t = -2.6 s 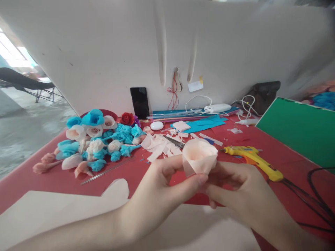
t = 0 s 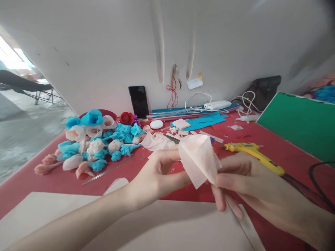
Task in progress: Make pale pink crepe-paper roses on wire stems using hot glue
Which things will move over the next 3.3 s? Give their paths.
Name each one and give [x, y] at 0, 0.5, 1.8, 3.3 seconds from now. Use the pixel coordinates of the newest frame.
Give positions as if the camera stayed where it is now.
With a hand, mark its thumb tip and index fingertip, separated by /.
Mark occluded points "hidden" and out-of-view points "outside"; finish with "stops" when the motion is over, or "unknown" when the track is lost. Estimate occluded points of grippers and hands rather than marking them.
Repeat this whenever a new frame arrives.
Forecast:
pale pink crepe-paper rose on wire stem: [199, 159] [195, 170] [197, 199] [196, 188]
left hand: [204, 173]/[210, 183] [214, 196]/[217, 191] [206, 196]/[219, 202] [203, 191]/[207, 200]
right hand: [204, 177]/[214, 209] [206, 193]/[207, 207] [214, 206]/[219, 215] [211, 202]/[219, 212]

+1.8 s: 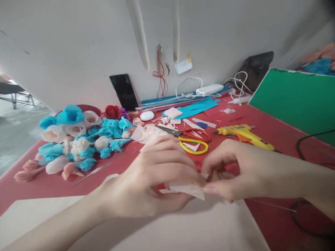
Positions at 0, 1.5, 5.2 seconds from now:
pale pink crepe-paper rose on wire stem: [186, 187] [185, 176] [184, 157]
left hand: [194, 183]/[207, 188] [191, 178]/[195, 187] [183, 155]/[186, 158]

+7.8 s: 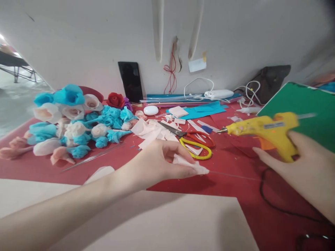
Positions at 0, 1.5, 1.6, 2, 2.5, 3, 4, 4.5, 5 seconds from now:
pale pink crepe-paper rose on wire stem: [191, 166] [202, 178] [201, 177] [201, 181] [207, 189] [205, 190] [203, 182] [201, 182] [202, 178]
yellow hot glue gun: [272, 130] [268, 144] stops
left hand: [201, 176]/[191, 170] [202, 184]/[209, 183] [202, 184]/[209, 185] [201, 181]/[213, 183] [194, 185]/[219, 192] [195, 187]/[217, 191] [202, 185]/[213, 180] [203, 190]/[210, 184] [198, 184]/[213, 174]
right hand: [249, 149]/[278, 153] [256, 220]/[229, 199] [252, 220]/[226, 197] [251, 217]/[225, 194] unknown

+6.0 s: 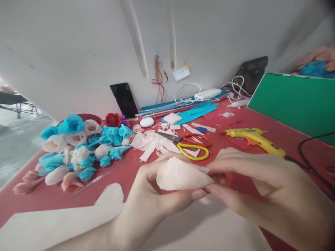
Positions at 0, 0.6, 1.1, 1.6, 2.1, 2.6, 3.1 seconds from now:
pale pink crepe-paper rose on wire stem: [182, 175] [190, 176] [191, 179] [191, 179] [194, 177] [196, 179] [194, 177]
left hand: [207, 193]/[209, 180] [204, 193]/[212, 171] [195, 191]/[206, 174] [198, 187]/[210, 179] [197, 180]/[211, 173] [200, 172]/[208, 170] [200, 174]/[205, 175]
right hand: [210, 179]/[207, 184] [215, 173]/[214, 182] [218, 175]/[213, 183] [215, 173]/[208, 177] [216, 174]/[211, 180] [213, 176]/[210, 180] [209, 175]/[207, 176]

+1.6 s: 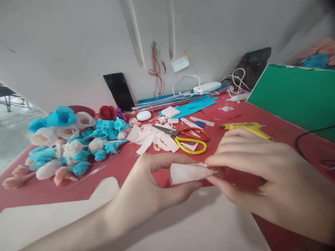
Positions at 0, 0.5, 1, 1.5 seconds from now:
left hand: [195, 181]/[208, 173] [194, 174]/[208, 167] [197, 166]/[206, 164] [198, 168]/[202, 168]
right hand: [213, 166]/[206, 171] [214, 168]/[208, 173] [211, 170]/[207, 174] [206, 168]/[205, 170]

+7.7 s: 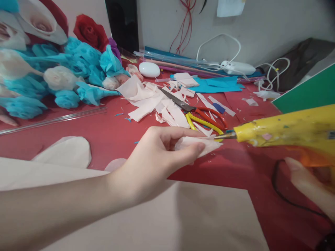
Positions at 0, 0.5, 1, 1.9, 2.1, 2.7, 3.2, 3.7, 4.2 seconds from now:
pale pink crepe-paper rose on wire stem: [197, 145] [199, 146] [203, 149] [200, 154] [201, 155] [201, 154] [199, 152] stops
left hand: [207, 145]/[219, 152] [208, 145]/[213, 150] [213, 147]/[222, 151] [216, 156]/[223, 158] [217, 157]/[223, 159] [215, 156]/[225, 162] [214, 155]/[227, 153] [217, 156]/[222, 150] [219, 154]/[210, 155]

